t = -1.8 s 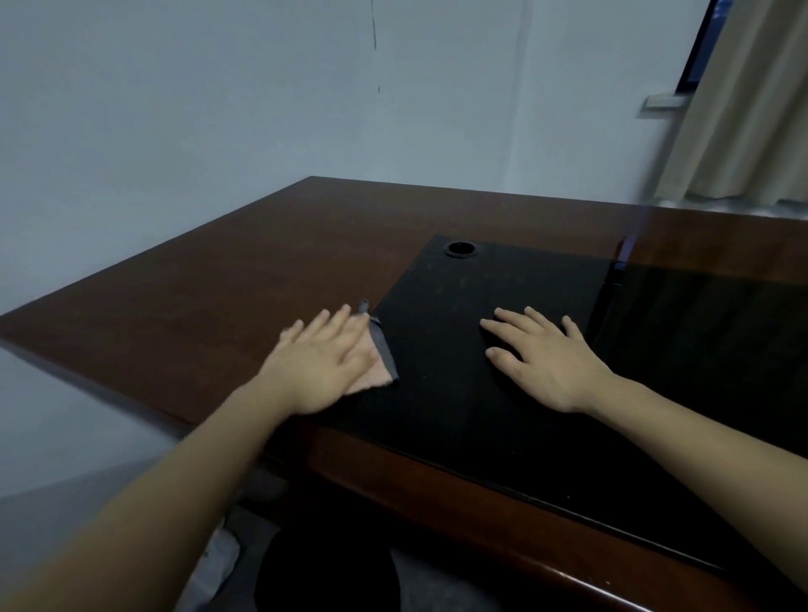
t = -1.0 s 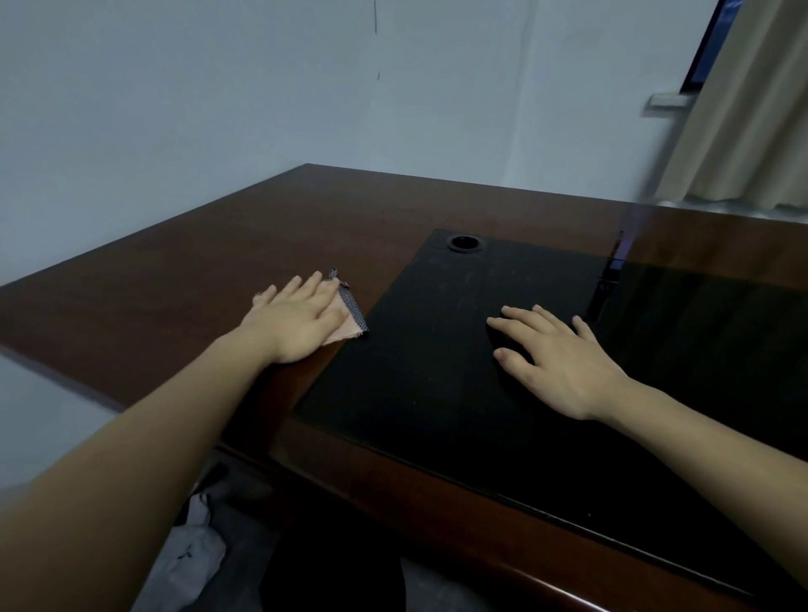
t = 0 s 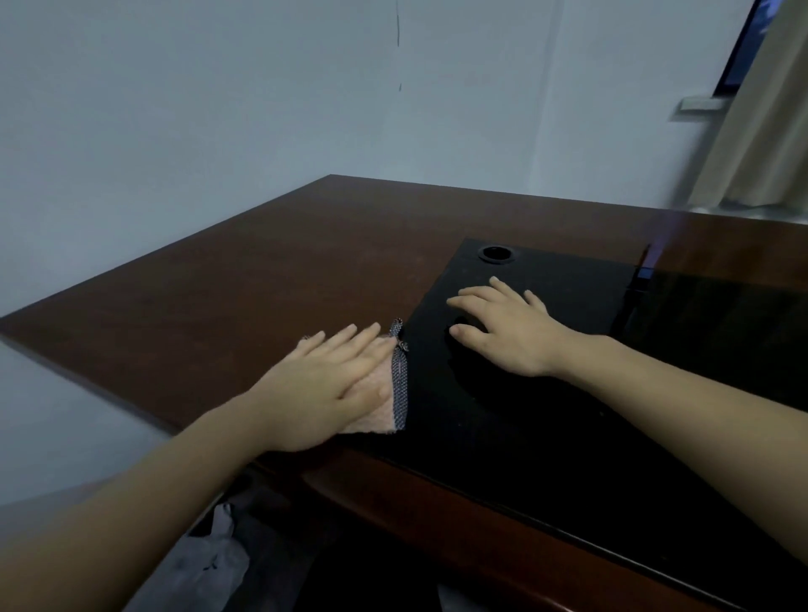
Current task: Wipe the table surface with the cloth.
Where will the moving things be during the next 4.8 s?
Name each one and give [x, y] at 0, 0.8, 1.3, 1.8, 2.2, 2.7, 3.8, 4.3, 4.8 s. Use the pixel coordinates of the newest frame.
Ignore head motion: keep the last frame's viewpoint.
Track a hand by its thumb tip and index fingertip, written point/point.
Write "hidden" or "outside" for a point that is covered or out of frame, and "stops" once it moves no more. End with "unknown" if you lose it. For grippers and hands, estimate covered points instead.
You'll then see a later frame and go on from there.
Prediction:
pale peach cloth with dark trim: [366, 389] [333, 385] [339, 357] [300, 346] [335, 415] [316, 349] [252, 385] [267, 315] [235, 291]
left hand: [387, 382]/[394, 333] [350, 379]/[359, 329] [354, 345]/[352, 307] [312, 337]/[309, 303] [352, 405]/[364, 347] [328, 339]/[325, 304] [265, 371]/[276, 326] [277, 302]/[278, 276] [242, 281]/[233, 263]
right hand: [450, 323]/[446, 298] [408, 327]/[404, 300] [408, 327]/[405, 301] [408, 328]/[405, 301] [407, 327]/[404, 301] [407, 327]/[405, 301] [330, 317]/[331, 297] stops

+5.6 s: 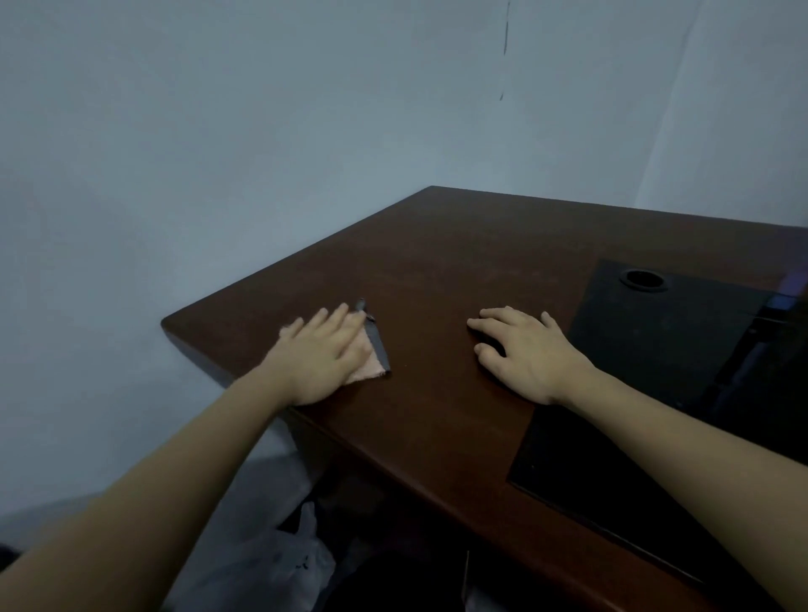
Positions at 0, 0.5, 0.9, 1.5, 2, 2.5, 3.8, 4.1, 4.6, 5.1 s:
pale peach cloth with dark trim: [355, 350] [298, 357] [314, 382] [242, 317] [249, 307] [306, 279] [568, 392] [694, 422] outside outside
left hand: [368, 340]/[362, 308] [311, 350]/[307, 314] [327, 368]/[338, 327] [255, 310]/[266, 285] [259, 296]/[276, 278] [313, 272]/[316, 253] [599, 393]/[601, 344] [734, 423]/[726, 368] outside outside
right hand: [474, 341]/[466, 316] [474, 342]/[466, 316] [386, 329]/[383, 307] [377, 325]/[372, 304] [377, 326]/[371, 302] [377, 325]/[368, 299] [670, 374]/[648, 346] outside/[791, 396] outside outside

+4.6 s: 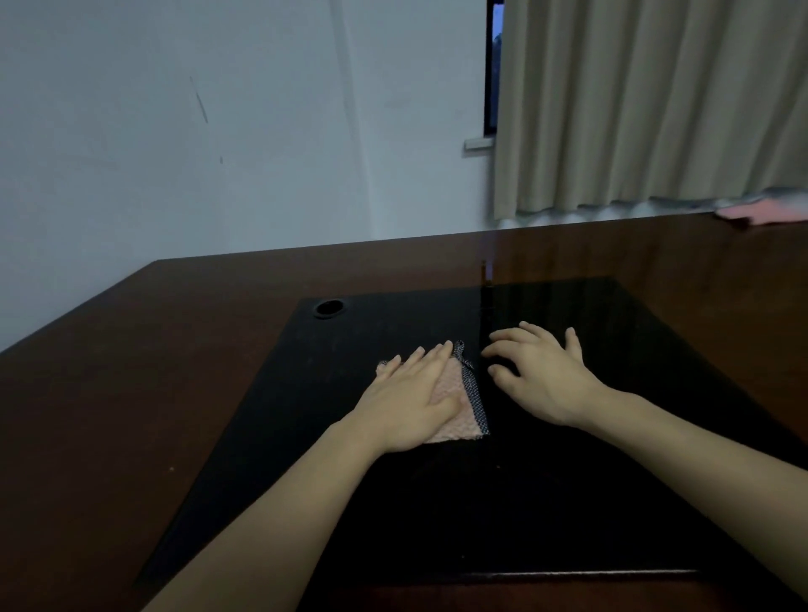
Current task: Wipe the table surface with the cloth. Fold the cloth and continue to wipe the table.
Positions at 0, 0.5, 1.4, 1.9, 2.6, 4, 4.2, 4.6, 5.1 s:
pale peach cloth with dark trim: [444, 403] [445, 401] [438, 380] [468, 326] [494, 306] [433, 225] [448, 232] [454, 254] [481, 295]
left hand: [460, 390]/[450, 336] [437, 359]/[444, 323] [425, 330]/[435, 312] [413, 254]/[428, 244] [453, 269]/[448, 286] [348, 120]/[356, 122] [351, 127]/[359, 129] [354, 148]/[363, 151] [354, 144]/[359, 151]
right hand: [489, 360]/[477, 347] [487, 346]/[469, 333] [455, 282]/[449, 287] [459, 172]/[450, 176] [527, 125]/[523, 119] [588, 68]/[582, 62] [578, 90]/[561, 84] [566, 152]/[566, 141] [597, 139]/[603, 136]

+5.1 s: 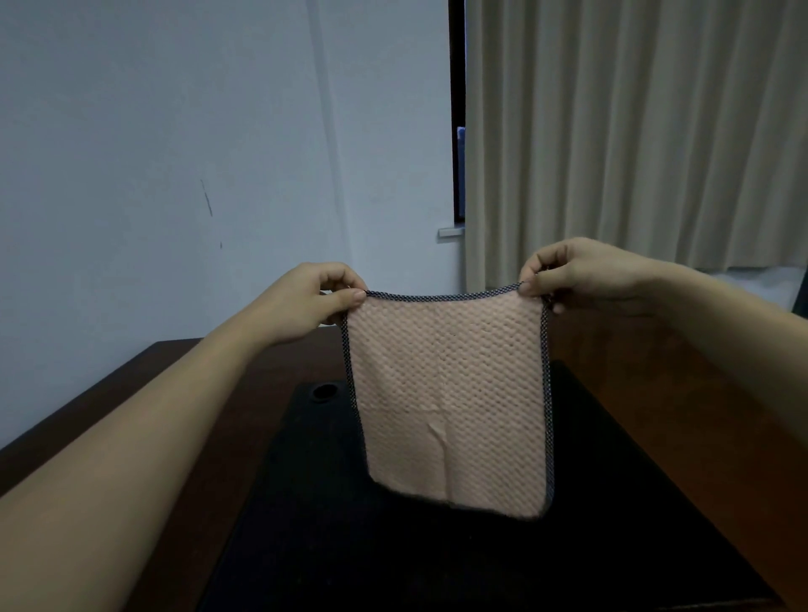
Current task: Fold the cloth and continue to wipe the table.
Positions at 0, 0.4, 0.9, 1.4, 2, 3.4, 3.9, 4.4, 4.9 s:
pale peach cloth with dark trim: [449, 401] [445, 414] [446, 426] [450, 450] [447, 454] [451, 445] [441, 442] [407, 457] [405, 457]
left hand: [359, 295]/[363, 301] [380, 340]/[384, 339] [385, 367]/[389, 366] [382, 432]/[388, 433] [391, 484]/[395, 482] [511, 472]/[500, 479] [432, 438]/[445, 436] [308, 476]/[321, 458] [387, 432]/[371, 429]
right hand: [521, 295]/[523, 295] [499, 330]/[500, 331] [492, 352]/[494, 353] [512, 416]/[512, 417] [530, 474]/[514, 470] [504, 414]/[507, 414] [450, 375]/[450, 382] [388, 397]/[387, 407] [423, 420]/[422, 423]

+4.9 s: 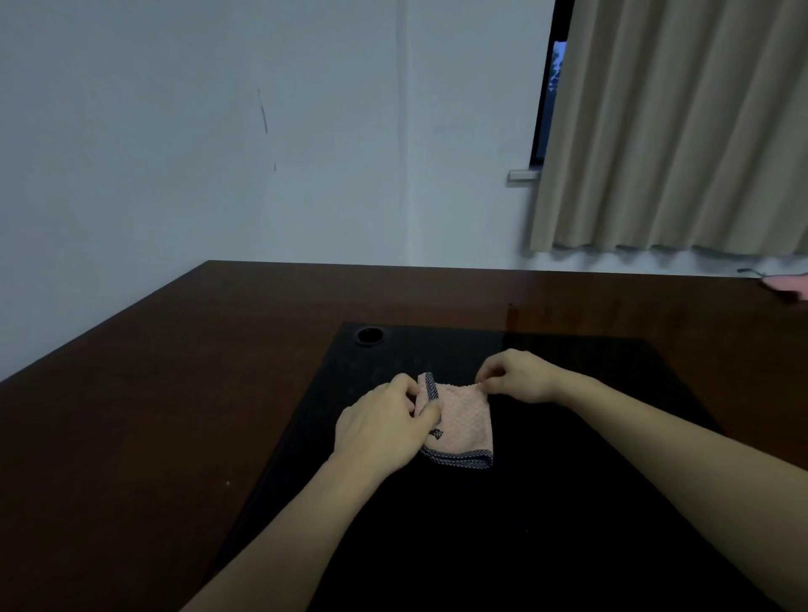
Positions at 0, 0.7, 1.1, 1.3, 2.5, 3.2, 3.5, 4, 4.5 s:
pale peach cloth with dark trim: [454, 423] [455, 423] [453, 423] [453, 413] [461, 425] [464, 419] [461, 418] [490, 415] [575, 389]
left hand: [440, 396]/[421, 388] [418, 404]/[414, 373] [436, 386]/[415, 360] [422, 393]/[424, 349] [422, 431]/[411, 389] [440, 411]/[446, 387] [440, 418]/[445, 379] [442, 396]/[444, 364] [484, 383]/[486, 356]
right hand: [478, 385]/[475, 387] [494, 381]/[493, 385] [477, 391]/[484, 394] [487, 377]/[488, 378] [522, 445]/[506, 443] [479, 434]/[484, 402] [457, 421]/[472, 381] [452, 411]/[466, 376] [552, 377]/[544, 352]

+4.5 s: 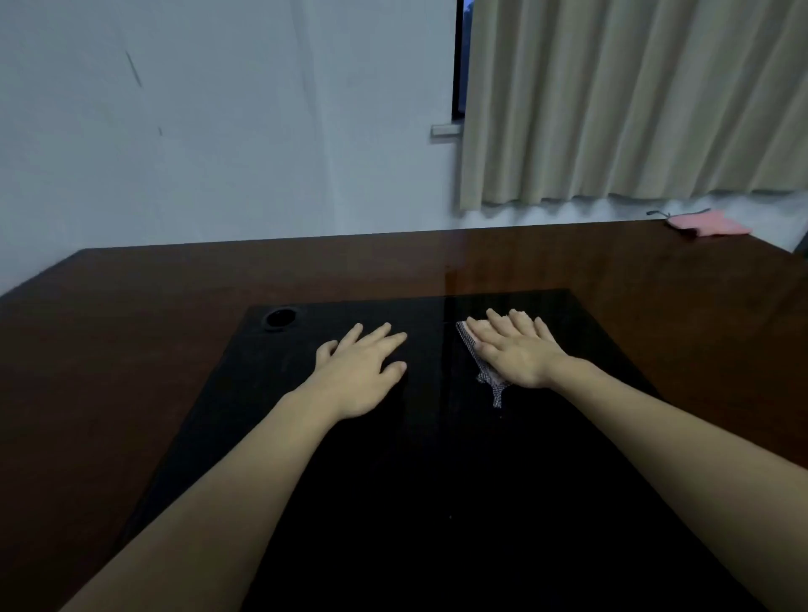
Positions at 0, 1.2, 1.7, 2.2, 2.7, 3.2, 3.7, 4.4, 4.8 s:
pale peach cloth with dark trim: [501, 350] [627, 246] [632, 235] [617, 234] [604, 237] [598, 244] [567, 240] [549, 247] [544, 236]
left hand: [404, 357]/[406, 327] [536, 241]/[532, 228] [541, 237]/[533, 233] [540, 237]/[533, 233] [538, 241]/[533, 230] [535, 242]/[531, 230] [488, 240]/[483, 236] stops
right hand: [478, 340]/[469, 315] [608, 240]/[603, 229] [612, 229]/[608, 219] [599, 228]/[595, 218] [585, 235]/[577, 221] [579, 246]/[566, 234] [548, 237]/[542, 224] [529, 247]/[518, 233] [526, 233]/[515, 224]

